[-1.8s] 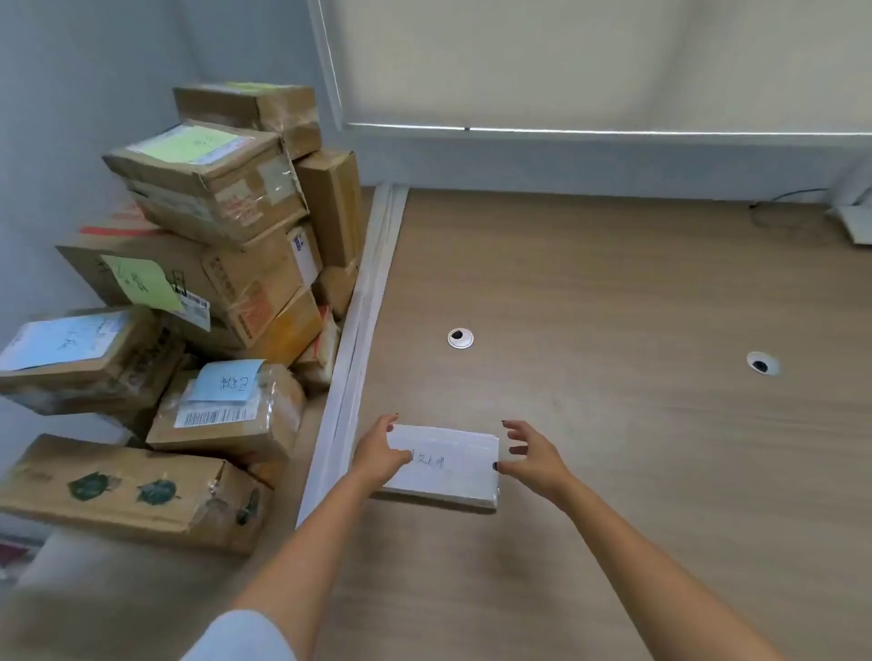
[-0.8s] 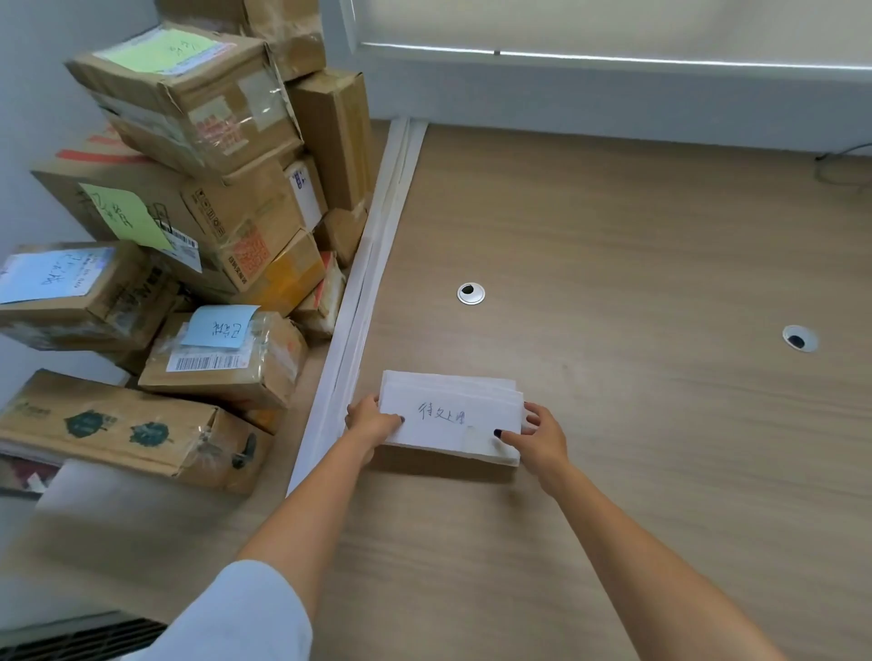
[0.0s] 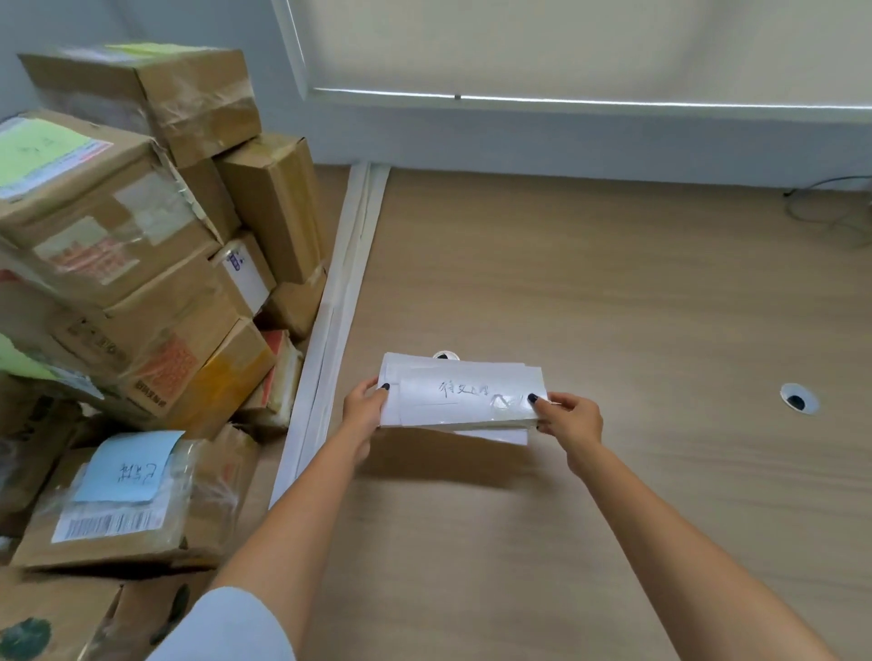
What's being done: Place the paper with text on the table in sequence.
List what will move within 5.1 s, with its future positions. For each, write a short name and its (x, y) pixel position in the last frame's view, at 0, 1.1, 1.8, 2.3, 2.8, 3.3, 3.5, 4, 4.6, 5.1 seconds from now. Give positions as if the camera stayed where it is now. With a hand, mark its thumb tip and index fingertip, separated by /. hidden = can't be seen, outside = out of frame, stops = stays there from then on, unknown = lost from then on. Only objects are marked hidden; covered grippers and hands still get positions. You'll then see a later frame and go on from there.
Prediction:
white card labeled 待处理: (461, 394) (442, 235) (433, 236) stops
white card labeled 处理中: hidden (454, 309) (492, 341) (621, 376) (650, 342) (599, 270) (581, 253) (572, 251) stops
white card labeled 已完成: hidden hidden (524, 381) (656, 422) (637, 404) (595, 352) (591, 328) (599, 324) (681, 350) (801, 390)
left hand: (387, 389)/(380, 377) (395, 301)/(394, 297) (432, 344)/(430, 335) (555, 398)/(549, 371) (580, 383)/(567, 365) (543, 346)/(537, 330) (539, 321)/(534, 307) (547, 319)/(544, 305) (616, 353)/(603, 334) (733, 395)/(712, 373)
right hand: (531, 398)/(542, 399) (480, 245)/(488, 240) (558, 350)/(562, 356) (722, 395)/(718, 395) (739, 371)/(731, 363) (652, 284)/(650, 280) (632, 264)/(633, 261) (623, 263)/(623, 263) (743, 351)/(734, 357) outside

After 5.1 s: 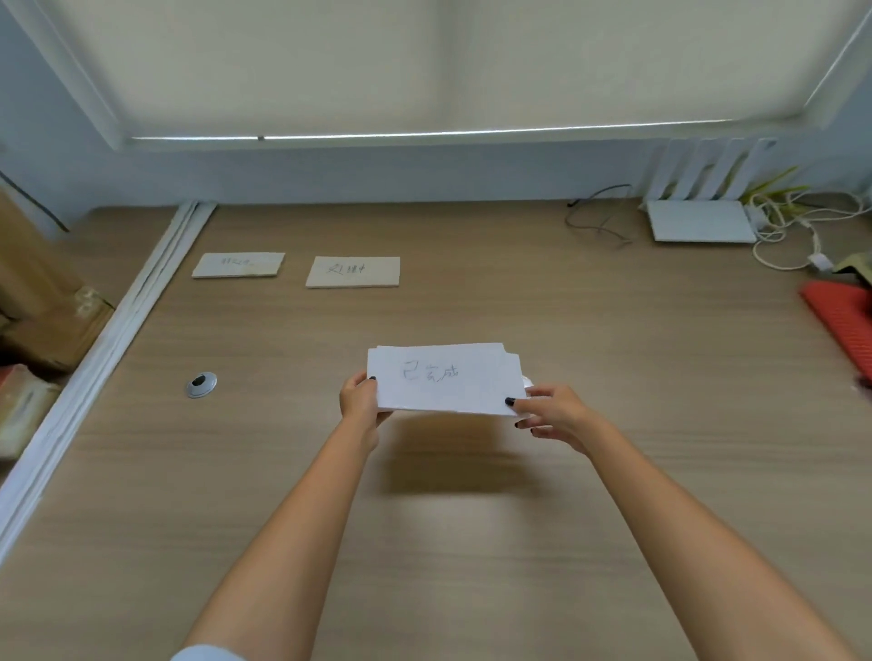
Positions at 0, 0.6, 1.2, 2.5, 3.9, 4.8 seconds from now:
white card labeled 已完成: (446, 379) (518, 348) (494, 273) stops
white card labeled 异常: hidden (480, 404) (485, 367) (612, 300) (637, 265) (637, 265)
left hand: (378, 388)/(376, 370) (434, 392)/(436, 375) (430, 358)/(433, 343) (578, 302)/(562, 285) (571, 365)/(561, 325) (239, 490)/(235, 424)
right hand: (505, 402)/(518, 394) (590, 365)/(584, 359) (540, 283)/(541, 277) (667, 288)/(683, 283) (638, 356)/(641, 319) (290, 492)/(305, 423)

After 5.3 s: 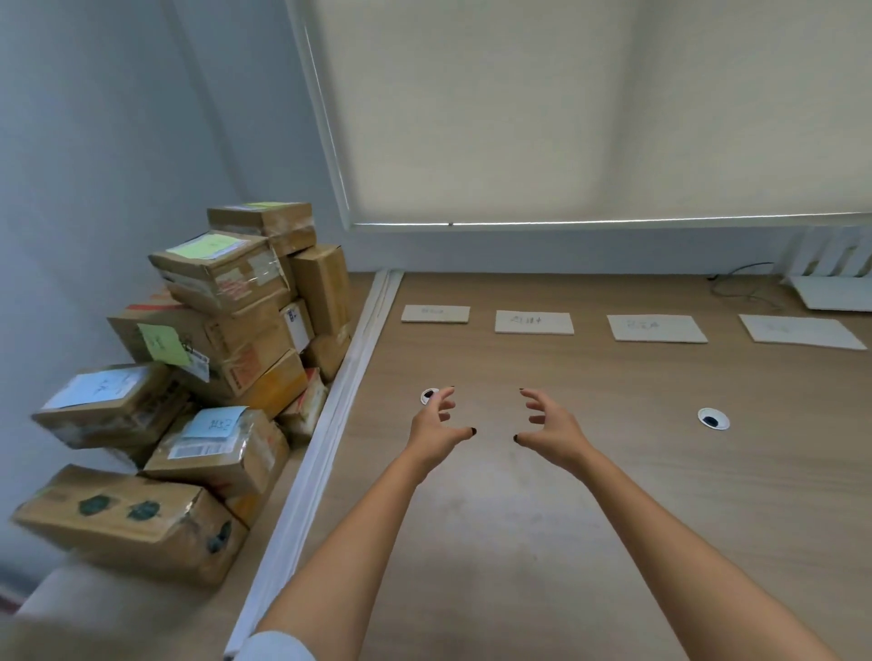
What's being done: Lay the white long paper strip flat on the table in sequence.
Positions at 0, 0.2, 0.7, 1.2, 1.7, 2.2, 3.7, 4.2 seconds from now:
long white paper strip: hidden hidden hidden hidden (360, 457) (353, 453) (370, 432) (351, 435)
long white paper strip: (331, 429) (331, 429) (331, 429) (342, 430) (350, 412) (341, 413) (330, 411) (325, 410)
left hand: (472, 429)/(454, 388) (416, 431)/(402, 395) (322, 458)/(310, 435) (334, 461)/(317, 456) (354, 462)/(342, 462) (343, 441)/(333, 455) (331, 444)/(322, 434) (323, 438)/(315, 431)
right hand: (516, 437)/(521, 389) (460, 442)/(464, 401) (346, 456)/(359, 433) (338, 473)/(343, 469) (345, 468)/(350, 470) (338, 458)/(338, 465) (356, 453)/(362, 458) (343, 460)/(346, 458)

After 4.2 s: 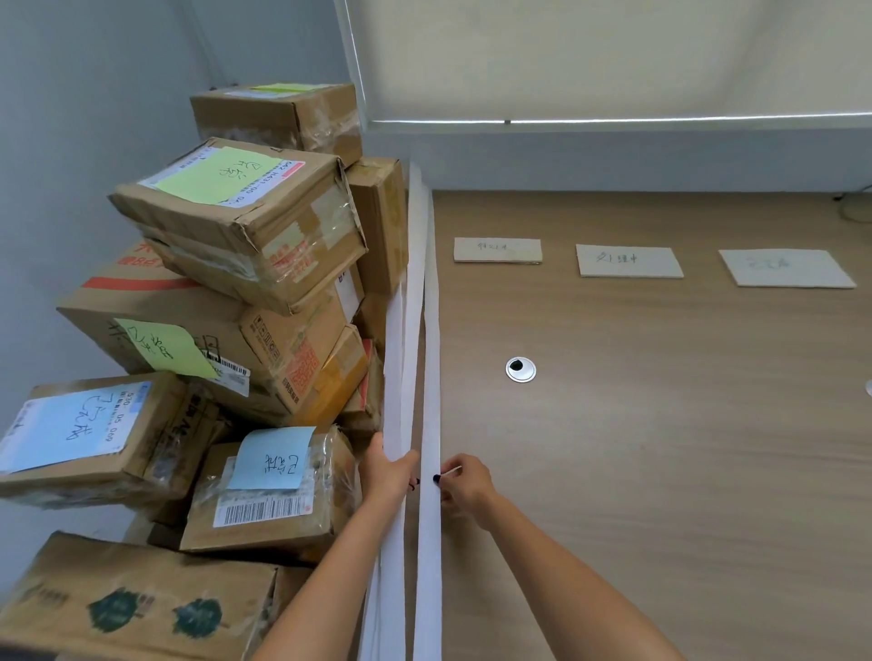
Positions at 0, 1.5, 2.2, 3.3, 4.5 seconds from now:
long white paper strip: (432, 429) (427, 411) stops
long white paper strip: hidden hidden (609, 389) (596, 426) (591, 417)
long white paper strip: (398, 402) (544, 418) (596, 415) (575, 383) outside
left hand: (411, 449)/(394, 435) (572, 485)/(563, 469) (643, 478)/(609, 459) (605, 446)/(580, 428) outside
right hand: (441, 475)/(444, 472) (569, 476)/(557, 475) (650, 466)/(646, 466) (628, 480)/(628, 484) outside

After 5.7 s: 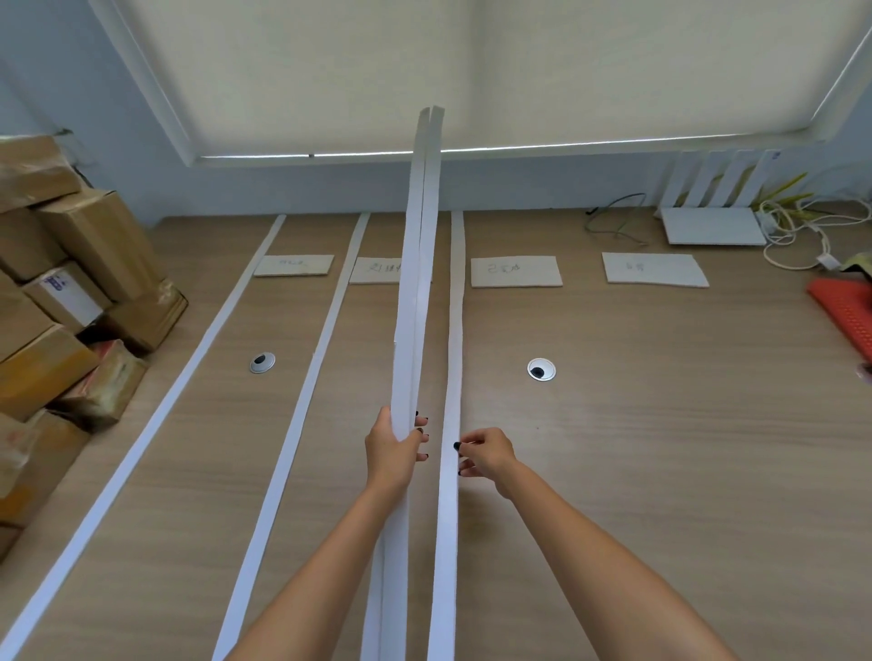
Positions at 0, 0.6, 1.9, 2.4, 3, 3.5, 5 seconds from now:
long white paper strip: (451, 409) (458, 383) stops
long white paper strip: hidden hidden (646, 423) (629, 404) stops
long white paper strip: (406, 375) (429, 370) (576, 370) (598, 357) (793, 364) (868, 428) (842, 407)
left hand: (414, 428)/(413, 413) (441, 431)/(441, 417) (668, 425)/(657, 414) (685, 417)/(685, 402) outside outside outside
right hand: (463, 449)/(460, 447) (474, 448)/(471, 452) (738, 500)/(732, 498) (739, 471)/(717, 459) outside outside outside

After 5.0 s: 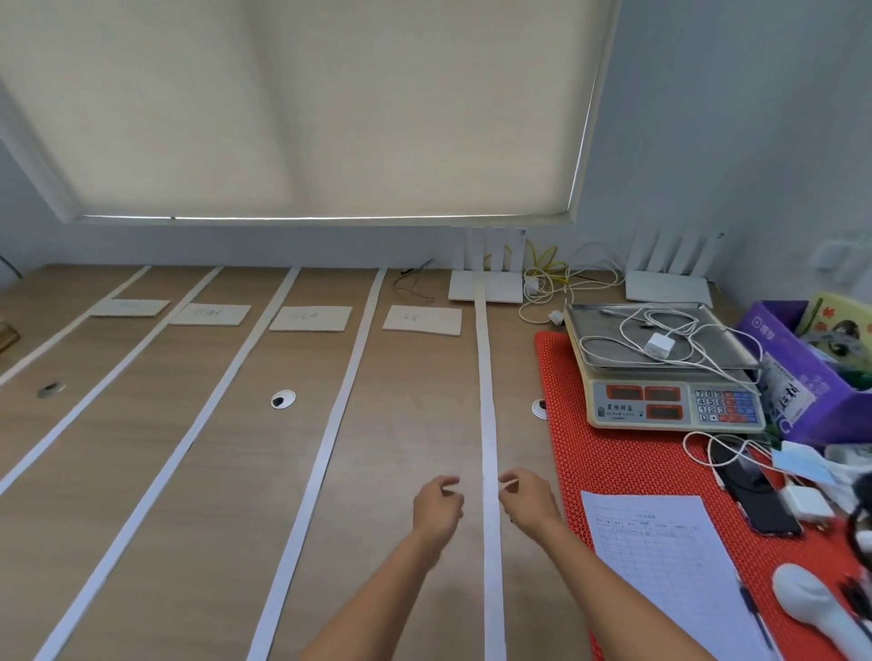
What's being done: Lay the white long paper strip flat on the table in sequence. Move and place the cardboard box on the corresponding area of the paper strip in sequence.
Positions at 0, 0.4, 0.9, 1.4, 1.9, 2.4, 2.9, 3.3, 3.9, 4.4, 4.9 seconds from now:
left hand: (451, 497)/(456, 479) (376, 470)/(381, 436) (204, 450)/(210, 401) (59, 439)/(71, 393) outside outside outside outside outside outside outside
right hand: (507, 491)/(501, 479) (439, 474)/(439, 443) (247, 455)/(272, 415) (85, 433)/(119, 397) outside outside outside outside outside outside outside

